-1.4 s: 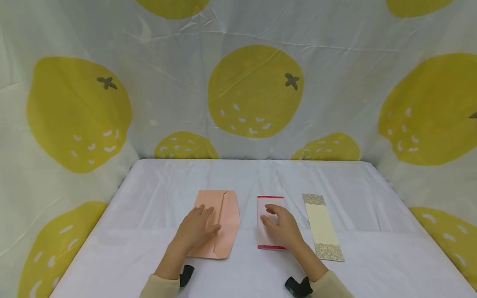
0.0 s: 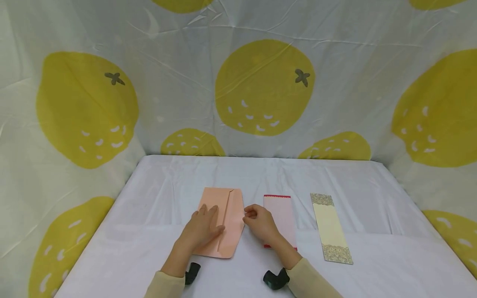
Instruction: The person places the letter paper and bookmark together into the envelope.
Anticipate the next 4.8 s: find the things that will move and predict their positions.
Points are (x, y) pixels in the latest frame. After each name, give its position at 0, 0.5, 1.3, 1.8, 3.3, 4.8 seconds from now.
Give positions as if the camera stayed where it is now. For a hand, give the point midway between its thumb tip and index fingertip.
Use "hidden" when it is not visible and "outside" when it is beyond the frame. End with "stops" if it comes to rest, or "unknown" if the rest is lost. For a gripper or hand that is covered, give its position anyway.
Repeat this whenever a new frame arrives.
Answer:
right hand: (249, 216) (246, 218) (248, 214) (249, 213) (251, 215) (288, 207)

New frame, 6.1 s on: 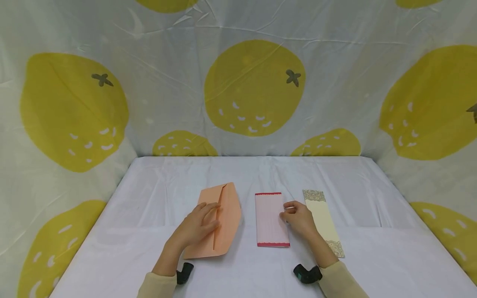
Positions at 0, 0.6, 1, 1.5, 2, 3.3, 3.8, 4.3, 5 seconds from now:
red-edged pink letter paper: (272, 219) (271, 220) (271, 216) (269, 214) (261, 214) (233, 218) (227, 217) (223, 218) (220, 217)
right hand: (289, 212) (289, 210) (289, 208) (288, 205) (280, 204) (250, 208) (244, 207) (236, 210) (229, 212)

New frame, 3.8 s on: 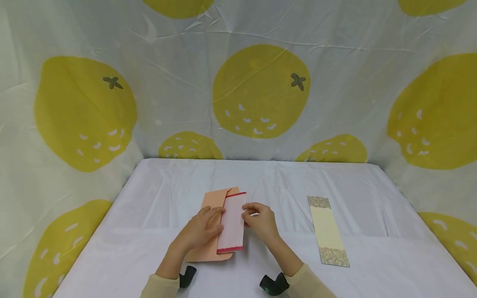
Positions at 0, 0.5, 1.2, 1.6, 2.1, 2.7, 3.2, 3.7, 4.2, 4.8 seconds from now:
right hand: (248, 212) (241, 214) (233, 217) (230, 220) (230, 219) (245, 214) (263, 212) (287, 212) (313, 212) (338, 215)

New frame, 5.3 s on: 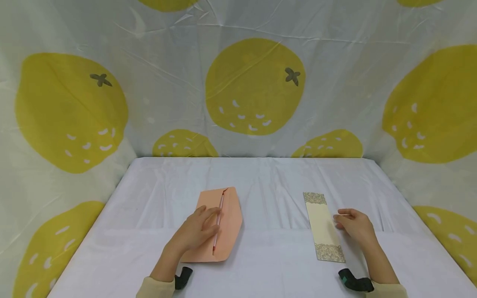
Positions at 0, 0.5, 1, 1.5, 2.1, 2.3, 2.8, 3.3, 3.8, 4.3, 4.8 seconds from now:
cream bookmark with patterned ends: (323, 225) (323, 225) (323, 225) (322, 225) (323, 223) (322, 221) (310, 216) (296, 218) (279, 218) (265, 220) (251, 222)
right hand: (344, 214) (339, 217) (335, 219) (336, 222) (337, 216) (334, 214) (323, 210) (309, 211) (294, 210) (279, 214) (265, 215)

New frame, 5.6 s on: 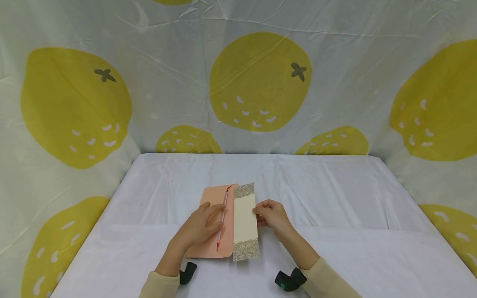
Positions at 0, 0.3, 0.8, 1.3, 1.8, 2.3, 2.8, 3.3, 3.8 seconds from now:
cream bookmark with patterned ends: (245, 220) (242, 218) (238, 219) (235, 219) (233, 219) (231, 220) (227, 218) (225, 219) (223, 220)
right hand: (259, 211) (257, 209) (253, 210) (252, 212) (248, 213) (244, 215) (236, 214) (231, 214) (229, 215)

